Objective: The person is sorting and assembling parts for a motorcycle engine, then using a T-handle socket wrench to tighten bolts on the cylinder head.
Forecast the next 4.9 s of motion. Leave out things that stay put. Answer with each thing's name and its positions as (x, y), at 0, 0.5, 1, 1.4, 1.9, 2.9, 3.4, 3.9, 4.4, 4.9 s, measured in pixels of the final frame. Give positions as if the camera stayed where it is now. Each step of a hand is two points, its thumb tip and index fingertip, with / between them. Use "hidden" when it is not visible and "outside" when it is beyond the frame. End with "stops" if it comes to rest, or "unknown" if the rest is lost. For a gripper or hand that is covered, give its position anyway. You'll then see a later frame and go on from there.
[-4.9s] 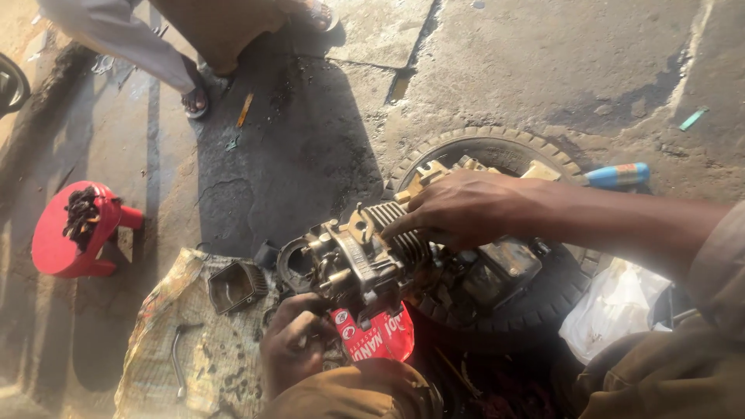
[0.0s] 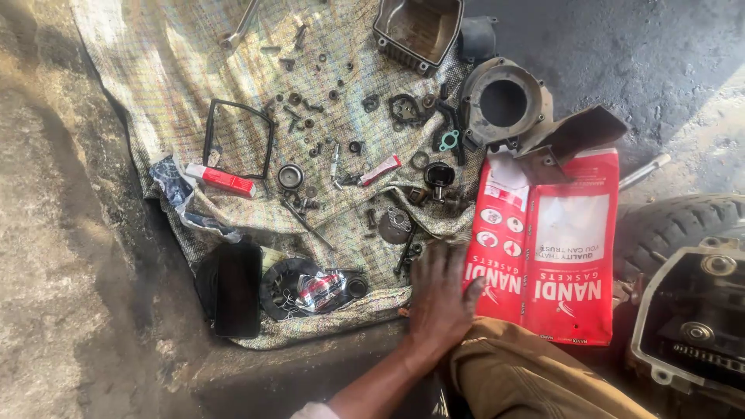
metal valve cover: (417, 29) (417, 29) (417, 29) (417, 29) (417, 29) (417, 29) (417, 29) (406, 11) outside outside
small metal sprocket: (404, 111) (404, 111) (404, 111) (404, 111) (392, 106) (384, 99) stops
left hand: (483, 281)/(459, 244) (425, 267)/(445, 243) (311, 196)/(298, 168) (315, 192)/(289, 172) (289, 191)/(255, 176) (286, 196)/(258, 171) (286, 197)/(260, 174) (287, 199)/(262, 173) (278, 195)/(256, 168) (276, 190)/(253, 164)

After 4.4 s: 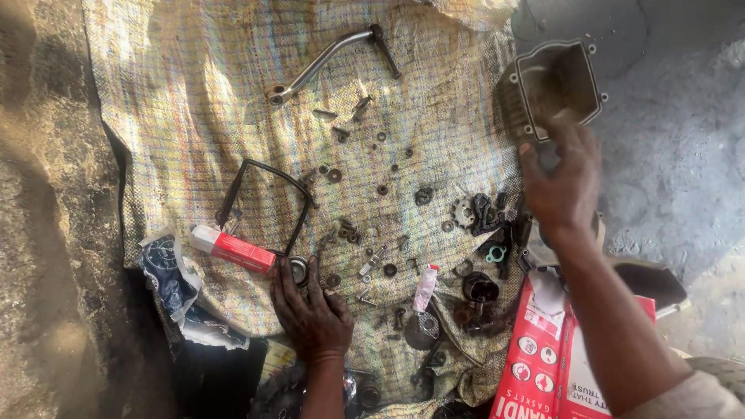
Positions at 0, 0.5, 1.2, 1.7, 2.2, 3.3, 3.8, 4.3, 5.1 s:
metal valve cover: (549, 91) (555, 73) stops
black smartphone: (221, 378) (221, 378) (221, 378) (221, 378) (221, 378) outside hidden hidden hidden
small red and white carton: (234, 249) (234, 249) (200, 241) (199, 249) stops
black rectangular rubber gasket: (264, 208) (264, 208) (225, 184) (228, 194) stops
left hand: (327, 291)/(309, 256) (328, 287)/(309, 253) (315, 275)/(265, 245) (311, 277)/(269, 247) (294, 274)/(258, 243) outside unknown
right hand: (523, 157)/(531, 131) (458, 303)/(462, 271) (454, 326)/(472, 297) (423, 298)/(429, 281) outside/(420, 395) outside outside outside/(388, 405) outside

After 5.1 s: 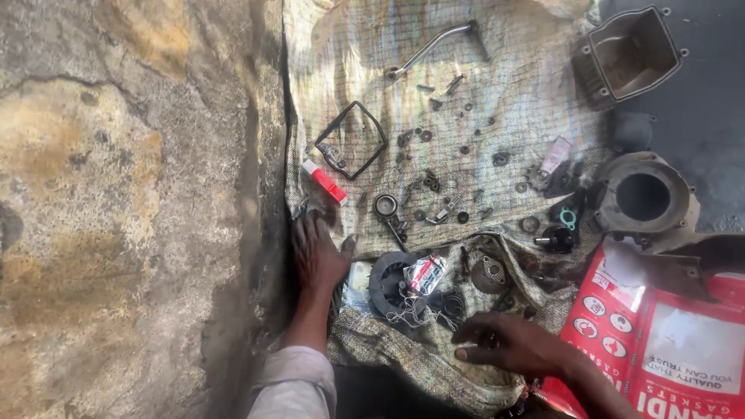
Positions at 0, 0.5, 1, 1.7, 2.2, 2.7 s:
right hand: (459, 354)/(458, 346) (378, 204)/(376, 195) (366, 185)/(357, 177) (456, 223)/(447, 199) (449, 182)/(447, 173) (435, 159)/(441, 157)

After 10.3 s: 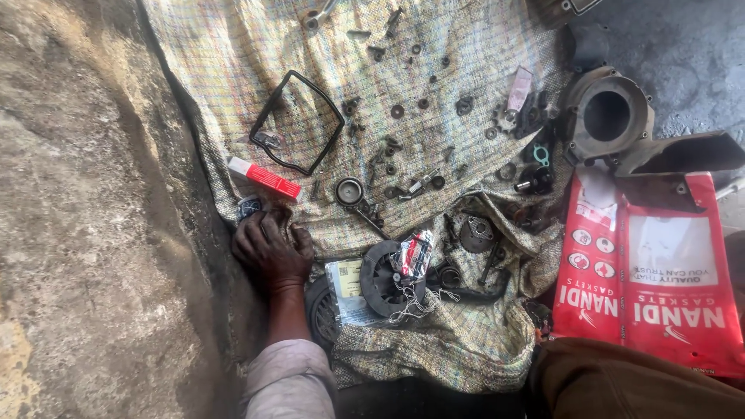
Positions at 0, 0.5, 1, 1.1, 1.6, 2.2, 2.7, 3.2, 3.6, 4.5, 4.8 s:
small metal sprocket: (505, 118) (505, 118) (505, 118) (505, 118) (505, 118) (505, 118) (505, 118) (489, 156) (486, 174) stops
small dark round washer: (464, 105) (464, 105) (464, 105) (464, 105) (464, 105) (464, 105) (464, 105) (464, 105) (448, 80) (448, 101) (456, 107)

